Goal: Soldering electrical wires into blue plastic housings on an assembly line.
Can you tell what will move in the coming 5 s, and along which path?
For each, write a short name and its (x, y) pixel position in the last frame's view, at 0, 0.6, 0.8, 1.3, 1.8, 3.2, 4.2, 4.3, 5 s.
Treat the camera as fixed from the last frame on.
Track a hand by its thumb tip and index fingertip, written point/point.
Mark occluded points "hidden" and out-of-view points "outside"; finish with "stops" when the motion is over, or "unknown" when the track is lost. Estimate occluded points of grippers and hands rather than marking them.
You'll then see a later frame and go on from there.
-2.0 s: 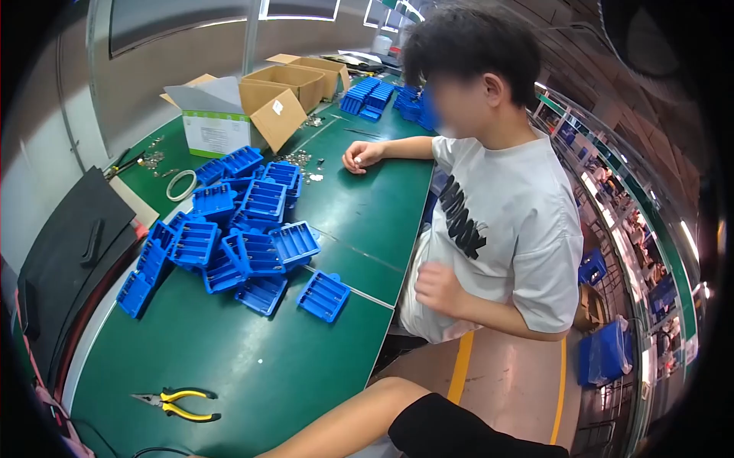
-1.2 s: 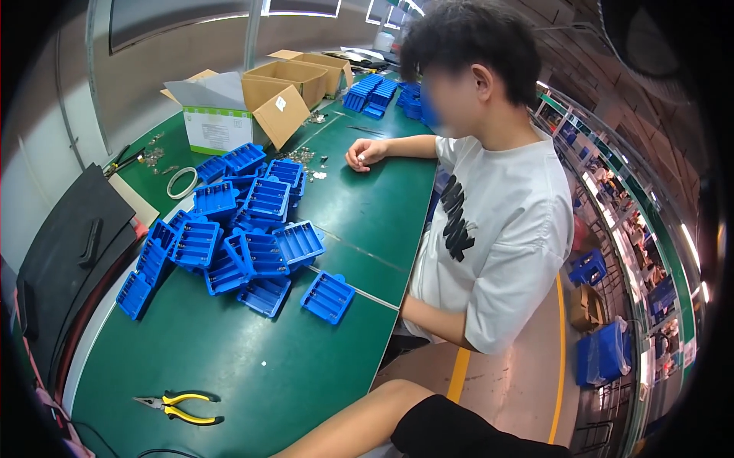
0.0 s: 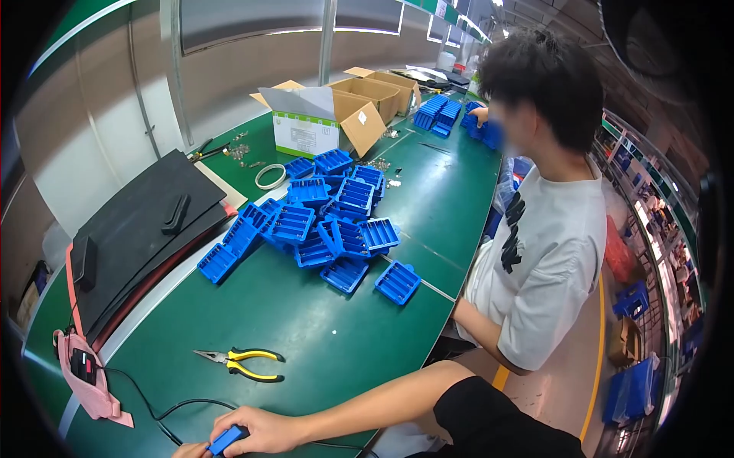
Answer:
blue plastic battery housing: (226, 440) (234, 445) (245, 435) (233, 427) (232, 430) (204, 404) hidden hidden hidden
left hand: (204, 451)/(202, 446) (218, 455)/(214, 448) (226, 449)/(224, 442) (237, 444)/(213, 431) (227, 449)/(209, 435) (198, 427)/(190, 418) (200, 430)/(191, 420) (199, 431)/(190, 420) (197, 435)/(192, 430)
right hand: (230, 456)/(220, 447) outside/(224, 450) (246, 451)/(233, 443) (242, 438)/(227, 422) (235, 449)/(220, 436) (204, 423)/(194, 409) (208, 430)/(197, 412) (209, 431)/(198, 414) (217, 441)/(203, 429)

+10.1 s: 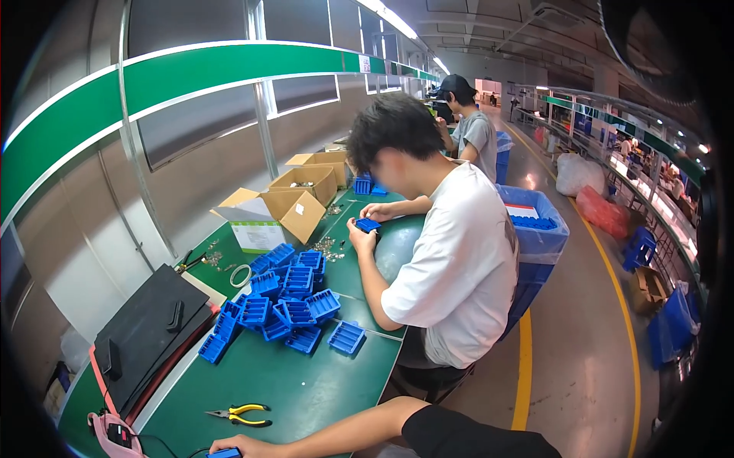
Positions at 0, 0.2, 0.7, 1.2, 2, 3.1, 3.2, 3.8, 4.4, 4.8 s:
blue plastic battery housing: (225, 453) (225, 453) (225, 451) (232, 449) hidden hidden hidden outside outside outside

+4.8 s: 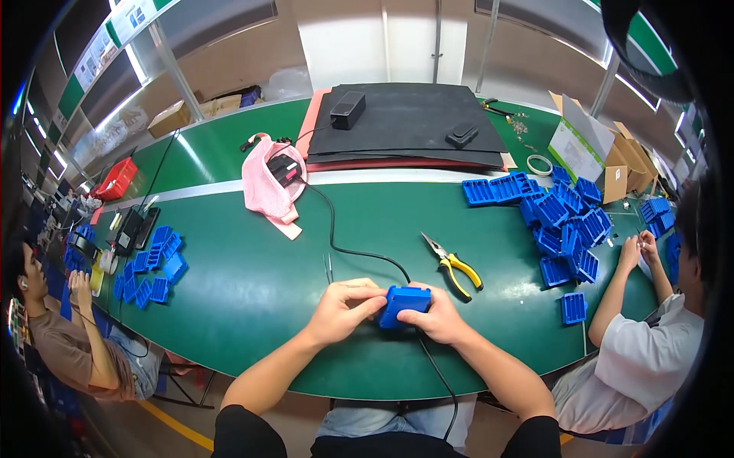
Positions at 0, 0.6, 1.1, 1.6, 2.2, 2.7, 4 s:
blue plastic battery housing: (405, 307) (396, 293) (375, 284) (394, 290) (458, 258) (618, 256) (603, 257)
blue plastic battery housing: (573, 308) (573, 308) (573, 308) (573, 308) (573, 308) (573, 308) (369, 274)
left hand: (383, 302)/(392, 296) (387, 311)/(386, 292) (352, 295)/(372, 283) (380, 304)/(375, 254) (375, 311)/(375, 266) (376, 315)/(388, 277) (388, 286)/(397, 259)
right hand: (396, 316)/(396, 303) (405, 310)/(405, 287) (422, 284)/(409, 255) (407, 302)/(404, 267) (472, 256)/(470, 235) (618, 257)/(627, 258) (434, 301)/(464, 269)

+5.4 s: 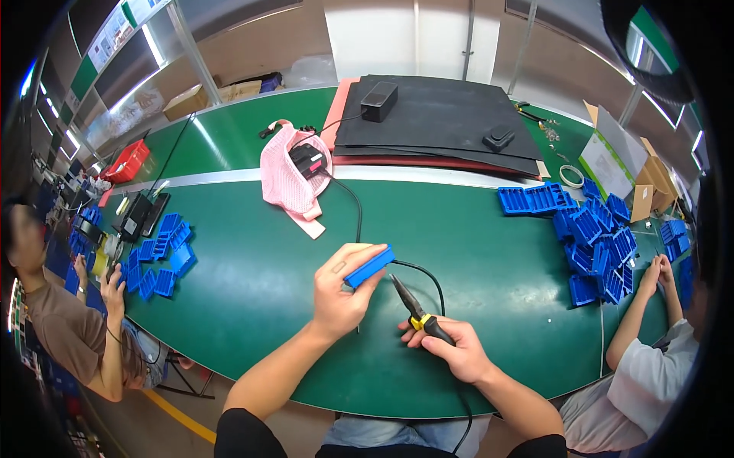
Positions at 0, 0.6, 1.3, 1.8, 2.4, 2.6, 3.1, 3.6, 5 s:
blue plastic battery housing: (369, 267) (377, 273) (374, 272) (383, 274) (383, 275) (381, 273) (356, 250) (341, 247) (378, 258)
left hand: (381, 271)/(384, 249) (383, 275)/(391, 253) (384, 275)/(389, 251) (393, 280)/(396, 253) (390, 279)/(395, 254) (389, 278)/(394, 254) (350, 262)/(357, 244) (343, 259)/(345, 230) (373, 274)/(389, 264)

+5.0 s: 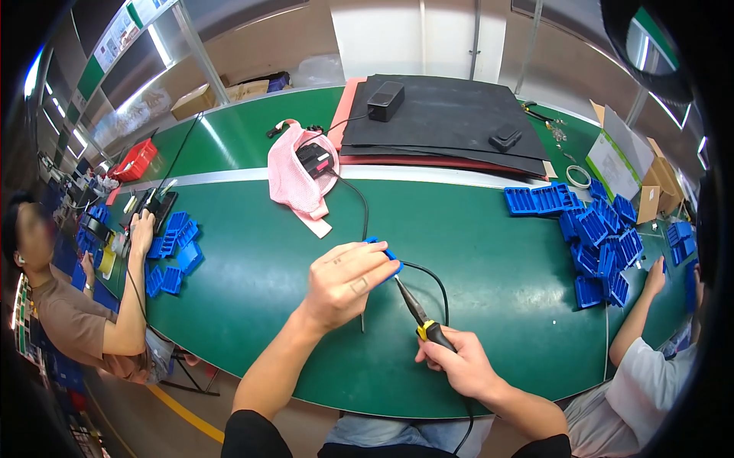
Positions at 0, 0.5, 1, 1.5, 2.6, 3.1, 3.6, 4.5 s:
blue plastic battery housing: (385, 256) (380, 271) (386, 275) (385, 274) (387, 276) (389, 276) (393, 272) (402, 293)
yellow and black needle-nose pliers: (427, 329) (424, 327) (421, 329) (415, 335) (412, 339) (413, 340) (412, 347) (497, 269)
left hand: (380, 273)/(396, 263) (389, 277)/(393, 251) (393, 281)/(401, 256) (393, 279)/(400, 256) (398, 281)/(399, 257) (400, 283)/(400, 257) (388, 279)/(401, 265) (405, 298)/(407, 269)
right hand: (425, 345)/(422, 357) (423, 344)/(413, 348) (423, 347)/(414, 353) (413, 353)/(410, 363) (413, 359)/(405, 364) (412, 360)/(406, 366) (414, 367)/(411, 378) (456, 297)/(468, 267)

